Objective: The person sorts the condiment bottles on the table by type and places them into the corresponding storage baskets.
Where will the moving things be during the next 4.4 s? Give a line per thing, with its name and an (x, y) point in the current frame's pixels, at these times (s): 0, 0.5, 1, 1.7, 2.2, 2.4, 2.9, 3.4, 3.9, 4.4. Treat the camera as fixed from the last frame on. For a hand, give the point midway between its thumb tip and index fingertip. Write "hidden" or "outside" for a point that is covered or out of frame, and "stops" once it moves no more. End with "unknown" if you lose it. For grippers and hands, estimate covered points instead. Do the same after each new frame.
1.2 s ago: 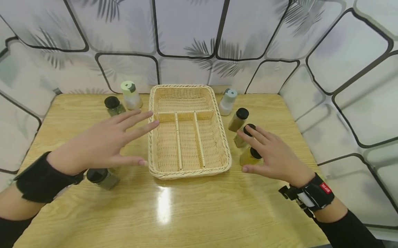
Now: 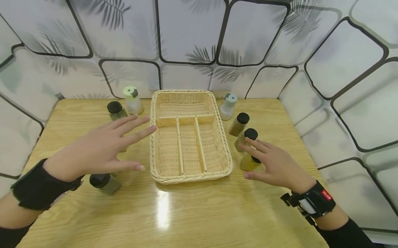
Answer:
right hand: (242, 160) (244, 160) (245, 160) (248, 158) (249, 158) stops

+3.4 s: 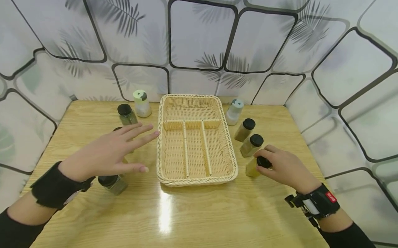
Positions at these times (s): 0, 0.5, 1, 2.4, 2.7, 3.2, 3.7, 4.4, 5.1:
black-capped jar of deep yellow spice: (257, 167) (257, 167) (257, 168) (253, 169) (253, 168) (252, 167) (251, 166) (249, 164) (242, 160)
right hand: (255, 163) (255, 163) (257, 164) (254, 164) (253, 164) (253, 163) (252, 162) (249, 159) (244, 156)

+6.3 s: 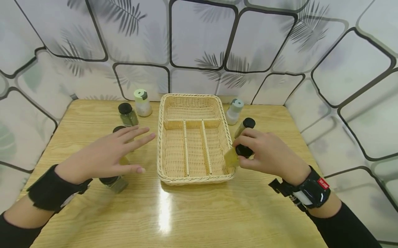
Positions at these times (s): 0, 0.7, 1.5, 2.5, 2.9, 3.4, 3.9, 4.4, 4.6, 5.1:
black-capped jar of deep yellow spice: (236, 156) (233, 154) (230, 155) (224, 156) (223, 157) (223, 159) stops
right hand: (237, 152) (232, 152) (230, 151) (223, 152) (222, 153) (223, 155) (223, 156) stops

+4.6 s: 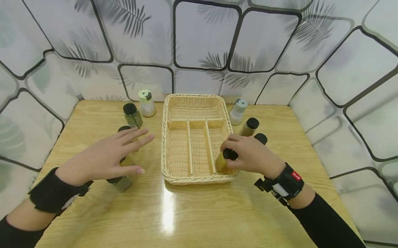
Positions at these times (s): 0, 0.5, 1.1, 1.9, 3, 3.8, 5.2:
right hand: (225, 157) (224, 157) (221, 157) (217, 157) stops

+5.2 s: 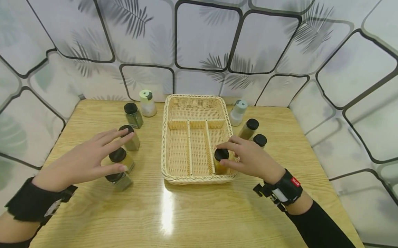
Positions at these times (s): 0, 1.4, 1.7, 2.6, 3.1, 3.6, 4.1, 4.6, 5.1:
right hand: (218, 156) (226, 154) (228, 154) (231, 155) stops

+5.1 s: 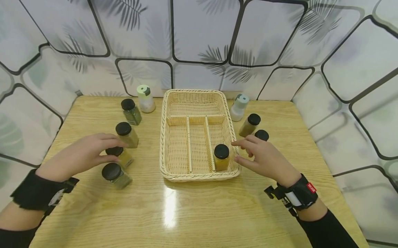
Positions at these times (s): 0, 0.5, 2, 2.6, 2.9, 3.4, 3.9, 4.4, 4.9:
black-capped jar of pale yellow spice: (120, 156) (120, 156) (136, 150) (151, 144) (160, 139) (172, 135) (181, 133) (192, 130) (202, 126)
left hand: (124, 155) (123, 155) (140, 146) (155, 139) (164, 134) (177, 131) (188, 129) (200, 126) (210, 122)
right hand: (233, 153) (234, 153) (240, 157) (243, 158) (244, 159) stops

